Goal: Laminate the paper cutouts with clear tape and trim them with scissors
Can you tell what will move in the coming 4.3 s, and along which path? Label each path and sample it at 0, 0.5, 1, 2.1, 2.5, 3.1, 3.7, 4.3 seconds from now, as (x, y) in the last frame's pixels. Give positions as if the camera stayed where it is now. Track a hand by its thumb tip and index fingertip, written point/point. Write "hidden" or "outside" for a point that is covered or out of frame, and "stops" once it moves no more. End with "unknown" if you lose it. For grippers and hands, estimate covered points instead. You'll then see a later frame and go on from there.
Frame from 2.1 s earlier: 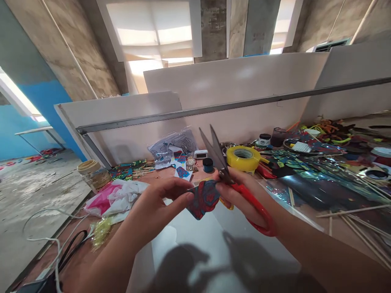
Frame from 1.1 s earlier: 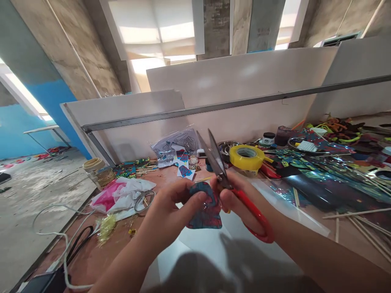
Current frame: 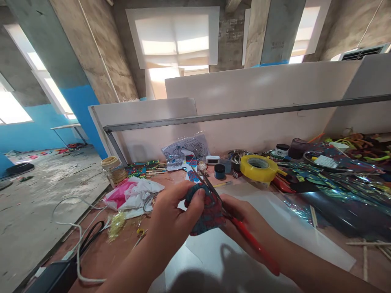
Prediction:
red and yellow handled scissors: (226, 214) (224, 215) (223, 215) (225, 216) (224, 217) (229, 209) (251, 193) (259, 186)
laminated red and blue cutout: (205, 209) (203, 208) (205, 208) (203, 209) (204, 209) (204, 209) (218, 204) (221, 202)
left hand: (200, 189)/(200, 206) (197, 189)/(199, 206) (198, 190)/(197, 209) (195, 188)/(195, 206) (196, 190)/(194, 209) (197, 187)/(197, 207) (213, 192)/(219, 198) (208, 191)/(207, 195)
right hand: (210, 218)/(218, 224) (210, 217)/(215, 228) (210, 219)/(211, 225) (212, 219)/(211, 225) (212, 224)/(220, 230) (214, 213)/(220, 218) (227, 202)/(226, 189) (234, 194)/(234, 185)

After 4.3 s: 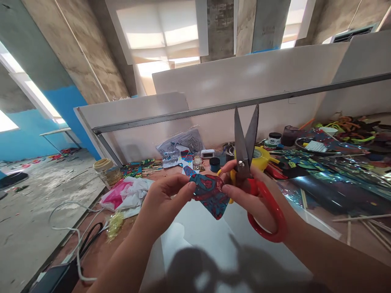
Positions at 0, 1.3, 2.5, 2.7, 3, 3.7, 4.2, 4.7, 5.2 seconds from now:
red and yellow handled scissors: (246, 175) (221, 199) (216, 205) (216, 205) (219, 195) (233, 190) (220, 196) (217, 206) (217, 206)
laminated red and blue cutout: (210, 194) (187, 178) (184, 184) (184, 184) (185, 182) (199, 192) (189, 191) (183, 189) (184, 189)
left hand: (197, 184)/(198, 188) (199, 179)/(195, 180) (195, 183)/(196, 196) (196, 182)/(199, 193) (198, 181)/(203, 185) (210, 192)/(213, 190) (201, 187)/(198, 191) (192, 184)/(191, 189) (192, 185)/(192, 192)
right hand: (222, 185)/(222, 176) (223, 212)/(204, 201) (206, 220)/(203, 215) (210, 221)/(203, 216) (223, 207)/(205, 200) (217, 200)/(212, 187) (207, 204)/(207, 199) (204, 216)/(210, 218) (203, 213)/(213, 219)

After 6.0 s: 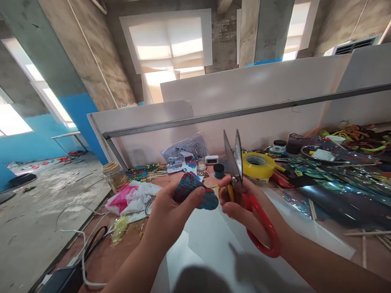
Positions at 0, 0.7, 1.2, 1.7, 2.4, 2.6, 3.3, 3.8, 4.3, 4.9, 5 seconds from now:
red and yellow handled scissors: (239, 190) (261, 177) (259, 172) (253, 171) (228, 199) (223, 212) (225, 211) (224, 214) (226, 213) (223, 217) (222, 217)
laminated red and blue cutout: (195, 191) (214, 192) (216, 192) (214, 191) (197, 187) (190, 184) (195, 190) (191, 192) (193, 195) (189, 196) (188, 197)
left hand: (205, 187)/(203, 195) (204, 185)/(211, 203) (207, 184)/(214, 202) (209, 192)/(206, 196) (204, 186)/(203, 192) (198, 186)/(199, 190) (205, 190)/(206, 193) (203, 189)/(203, 195) (205, 196)/(209, 200) (205, 195)/(203, 205) (205, 196)/(201, 206)
right hand: (221, 202)/(219, 189) (235, 186)/(237, 174) (236, 179)/(237, 171) (232, 179)/(234, 171) (230, 216)/(213, 204) (222, 227)/(209, 217) (221, 227)/(207, 216) (219, 232)/(205, 218) (223, 231)/(205, 217) (217, 240)/(202, 217) (217, 241)/(203, 220)

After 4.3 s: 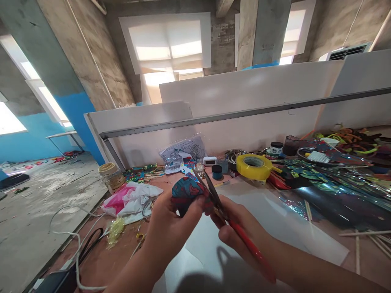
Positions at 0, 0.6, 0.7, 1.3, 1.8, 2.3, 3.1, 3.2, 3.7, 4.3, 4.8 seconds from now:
laminated red and blue cutout: (191, 196) (187, 197) (186, 197) (185, 195) (187, 196) (186, 194) (188, 195) (187, 194) (183, 194) (185, 192) (186, 192)
left hand: (203, 197)/(207, 201) (203, 196)/(201, 205) (202, 196)/(199, 207) (198, 190)/(198, 199) (201, 191)/(201, 200) (199, 189)/(199, 197) (201, 189)/(200, 198) (200, 190)/(200, 199) (199, 192)/(197, 200) (198, 187)/(196, 197) (199, 185)/(196, 196)
right hand: (220, 231)/(203, 218) (214, 240)/(199, 218) (214, 242)/(200, 221) (210, 234)/(206, 226) (208, 226)/(211, 225) (214, 245)/(203, 218) (204, 232)/(214, 222) (204, 231)/(213, 222) (203, 234)/(213, 221) (211, 227)/(210, 224) (214, 217)/(210, 214)

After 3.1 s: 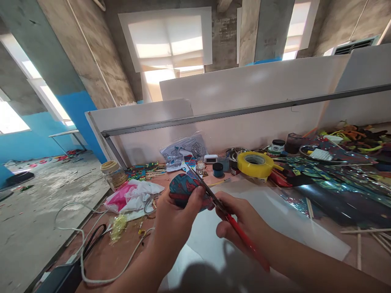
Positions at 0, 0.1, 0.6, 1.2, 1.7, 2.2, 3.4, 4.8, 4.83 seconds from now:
red and yellow handled scissors: (222, 210) (222, 209) (222, 210) (220, 208) (223, 204) (220, 202) (206, 216) (205, 215) (205, 213)
laminated red and blue cutout: (188, 191) (187, 190) (184, 190) (185, 189) (187, 188) hidden (179, 174) (188, 162) (188, 162)
white paper sheet with colored drawings: (189, 163) (189, 163) (189, 163) (189, 163) (189, 163) (189, 163) (189, 163) (174, 150) (175, 147)
left hand: (201, 186)/(201, 195) (201, 187)/(200, 196) (200, 189)/(197, 197) (198, 184)/(197, 194) (199, 182)/(197, 193) (170, 170)/(164, 171) (183, 178)/(181, 176) (175, 154)/(172, 153) (176, 152)/(173, 150)
right hand: (205, 228)/(215, 219) (204, 227)/(214, 219) (204, 230)/(214, 217) (212, 223)/(211, 220) (215, 213)/(211, 211) (217, 206)/(212, 198) (214, 225)/(200, 212) stops

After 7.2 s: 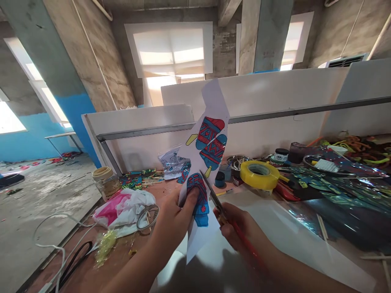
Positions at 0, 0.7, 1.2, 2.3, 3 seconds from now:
red and yellow handled scissors: (224, 216) (225, 217) (225, 220) (221, 214) (270, 179)
white paper sheet with colored drawings: (205, 164) (209, 176) (211, 175) (237, 202) (236, 198)
paper piece with one blue and red drawing: hidden hidden hidden (179, 240) outside
left hand: (198, 189)/(196, 204) (200, 193)/(193, 210) (208, 194)/(200, 208) (193, 216)/(182, 228) (224, 229)/(226, 199)
right hand: (219, 228)/(214, 225) (228, 221)/(212, 221) (234, 224)/(210, 223) (211, 219)/(215, 223) (261, 189)/(256, 185)

